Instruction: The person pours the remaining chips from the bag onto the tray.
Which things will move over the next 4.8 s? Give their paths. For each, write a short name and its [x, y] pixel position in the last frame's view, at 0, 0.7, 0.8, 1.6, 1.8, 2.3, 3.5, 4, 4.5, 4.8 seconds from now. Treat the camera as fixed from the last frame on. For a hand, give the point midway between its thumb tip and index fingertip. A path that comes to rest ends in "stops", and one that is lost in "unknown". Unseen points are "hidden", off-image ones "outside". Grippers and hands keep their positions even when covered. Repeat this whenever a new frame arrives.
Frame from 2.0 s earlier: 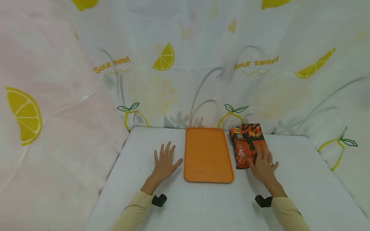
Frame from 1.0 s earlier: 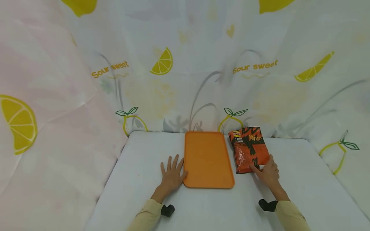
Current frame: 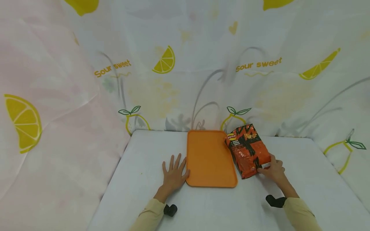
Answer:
orange and black chip bag: [249, 150] [244, 153] [243, 153] [240, 152] [239, 152] [235, 152] [232, 153] stops
right hand: [263, 162] [266, 156] [265, 155] [260, 152] [257, 153] [252, 154] stops

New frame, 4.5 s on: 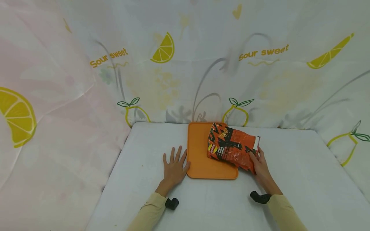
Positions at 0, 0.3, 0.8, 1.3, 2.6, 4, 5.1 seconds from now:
orange and black chip bag: [233, 147] [233, 147] [234, 143] [238, 135] [236, 136] [235, 138] [239, 137]
right hand: [252, 148] [253, 149] [253, 147] [255, 138] [255, 141] stops

